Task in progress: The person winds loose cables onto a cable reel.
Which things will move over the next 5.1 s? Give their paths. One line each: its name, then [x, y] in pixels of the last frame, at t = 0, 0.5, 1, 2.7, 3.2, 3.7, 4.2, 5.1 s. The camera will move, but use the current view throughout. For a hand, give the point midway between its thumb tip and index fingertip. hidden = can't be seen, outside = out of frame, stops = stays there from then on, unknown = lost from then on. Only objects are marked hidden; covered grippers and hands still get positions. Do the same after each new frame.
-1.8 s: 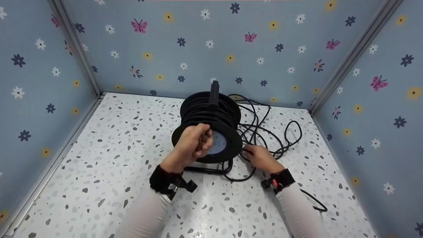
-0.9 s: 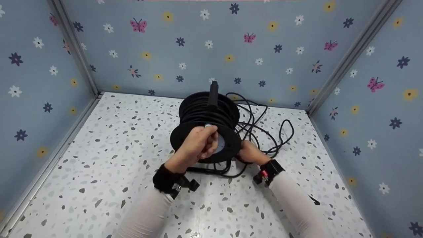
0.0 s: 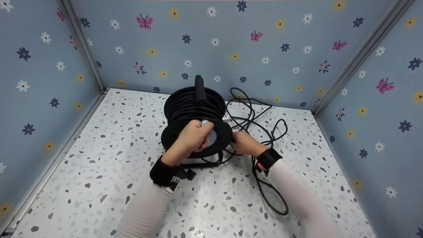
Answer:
loose black cable: [252, 131] [253, 130] [251, 125] [272, 124] [273, 131] [274, 137] [267, 135] [268, 142]
left hand: [204, 131] [202, 131] [200, 130] [196, 130] [196, 130] [203, 130] [209, 131] [224, 138]
right hand: [225, 139] [232, 133] [230, 113] [281, 97] unknown

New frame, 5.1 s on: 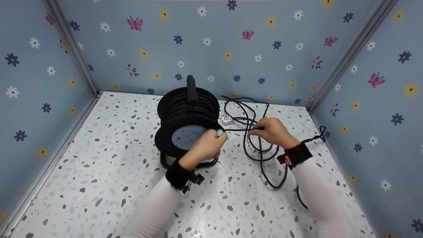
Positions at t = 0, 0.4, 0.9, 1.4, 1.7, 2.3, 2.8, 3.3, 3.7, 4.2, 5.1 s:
loose black cable: [262, 139] [258, 142] [254, 144] [256, 139] [257, 137] [258, 137] [256, 138] [253, 138] [255, 140] [253, 141] [253, 133]
left hand: [217, 138] [213, 153] [193, 159] [183, 160] [181, 158] [180, 159] [179, 159] [180, 160] [173, 156] stops
right hand: [246, 130] [234, 132] [238, 137] [248, 131] [263, 119] [268, 124] [268, 128] [263, 122] [265, 126] [265, 127] [268, 129]

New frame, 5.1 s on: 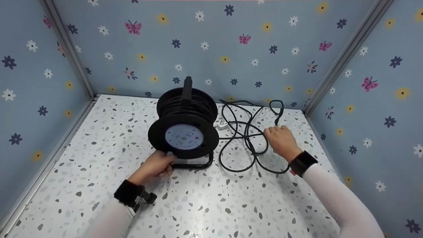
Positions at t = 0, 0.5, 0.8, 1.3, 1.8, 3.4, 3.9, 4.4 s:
loose black cable: [251, 136] [246, 138] [244, 137] [241, 137] [241, 137] [255, 138] [253, 139] [251, 139]
left hand: [170, 158] [156, 145] [155, 129] [173, 123] [176, 127] [165, 130] [164, 130] [170, 128]
right hand: [265, 132] [246, 135] [227, 139] [217, 145] [223, 146] [323, 124] unknown

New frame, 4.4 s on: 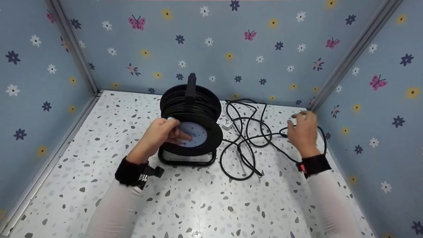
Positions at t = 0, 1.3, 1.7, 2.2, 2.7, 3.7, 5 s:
left hand: [173, 125] [170, 127] [171, 127] [172, 127] [194, 128] [208, 133] [199, 159]
right hand: [284, 119] [253, 133] [249, 137] [250, 136] [237, 137] [239, 134] [240, 140]

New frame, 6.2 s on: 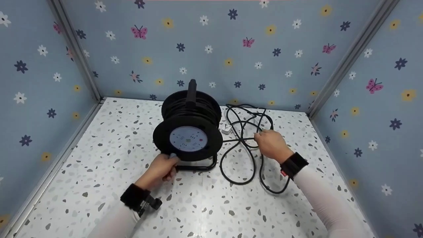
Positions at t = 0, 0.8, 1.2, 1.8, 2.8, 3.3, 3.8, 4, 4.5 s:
left hand: [174, 160] [161, 150] [161, 132] [165, 127] [165, 130] [166, 130] [169, 130] stops
right hand: [253, 136] [251, 144] [233, 147] [231, 138] [259, 134] [260, 135] [249, 145] [249, 145] [242, 143]

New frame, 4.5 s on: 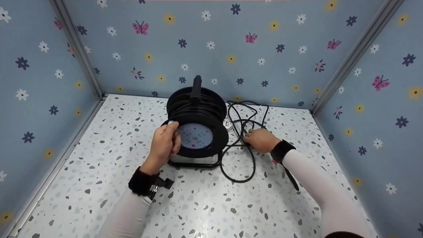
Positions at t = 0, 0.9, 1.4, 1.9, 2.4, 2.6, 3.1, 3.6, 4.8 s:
loose black cable: [249, 139] [253, 138] [255, 139] [254, 140] [254, 138] [254, 138] [255, 143] [255, 144] [254, 147]
right hand: [245, 140] [258, 136] [271, 138] [269, 137] [270, 133] [270, 134] [269, 150] [277, 146] [268, 159]

